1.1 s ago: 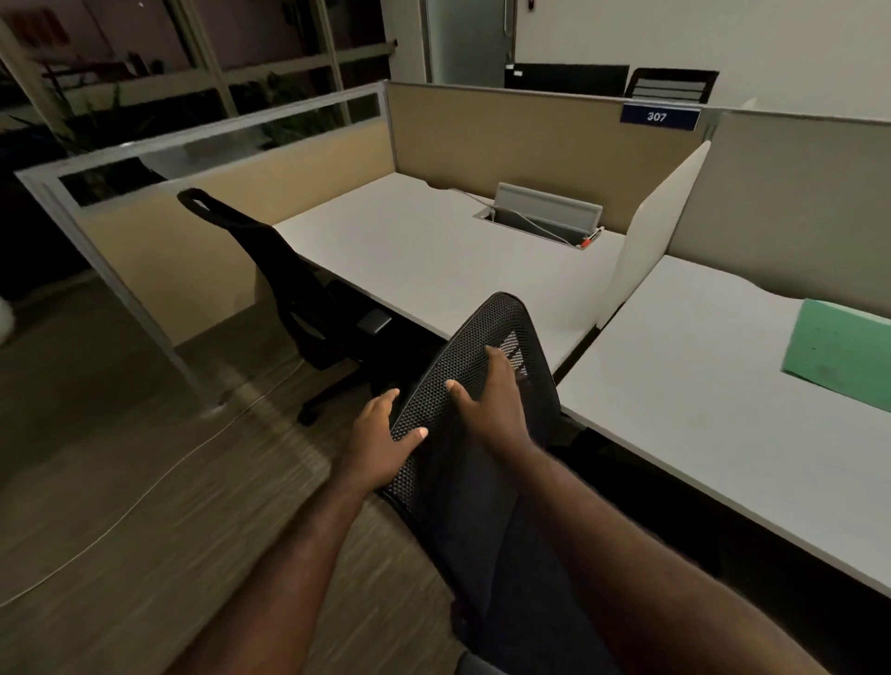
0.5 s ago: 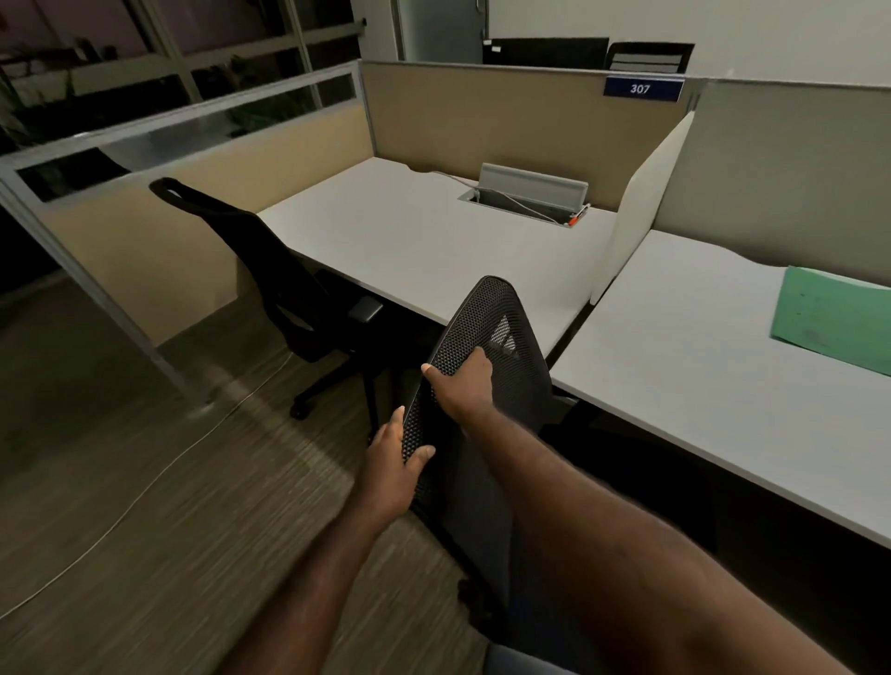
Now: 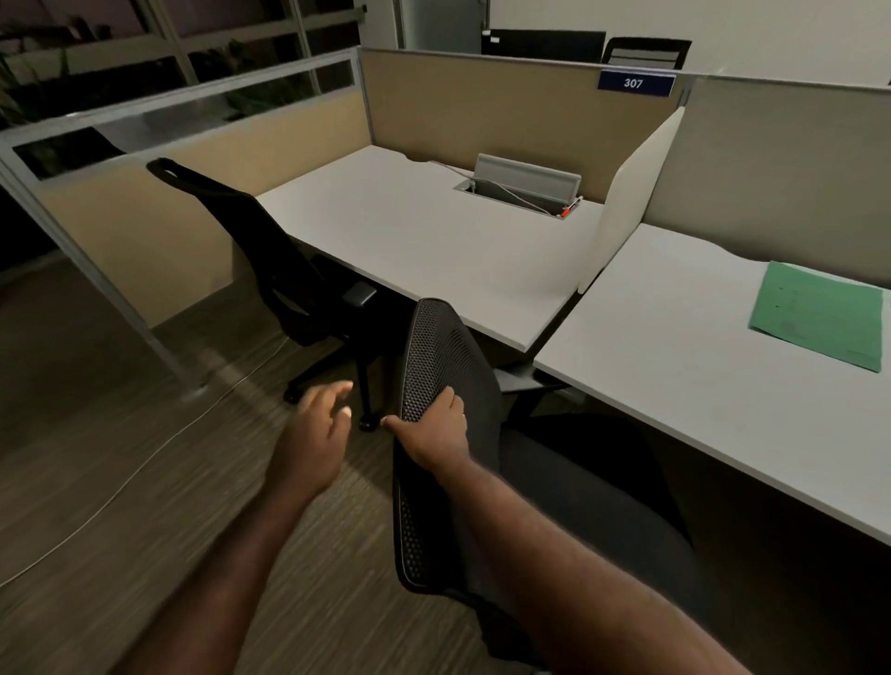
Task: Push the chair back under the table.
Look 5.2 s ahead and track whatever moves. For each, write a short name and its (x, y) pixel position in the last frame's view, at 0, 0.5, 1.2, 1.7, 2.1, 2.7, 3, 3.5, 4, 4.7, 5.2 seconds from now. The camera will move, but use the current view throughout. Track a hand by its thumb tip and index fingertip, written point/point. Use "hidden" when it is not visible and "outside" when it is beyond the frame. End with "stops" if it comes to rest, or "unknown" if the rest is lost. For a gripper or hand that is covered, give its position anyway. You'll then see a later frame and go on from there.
black mesh office chair: (494, 480) (536, 550) (610, 670) outside outside outside outside outside outside outside outside
left hand: (346, 406)/(349, 381) (449, 428)/(456, 400) (494, 537)/(482, 537) (581, 607)/(561, 601) outside outside outside outside outside outside outside
right hand: (383, 416)/(452, 386) (405, 518)/(454, 452) (515, 668)/(578, 657) outside outside outside outside outside outside outside outside

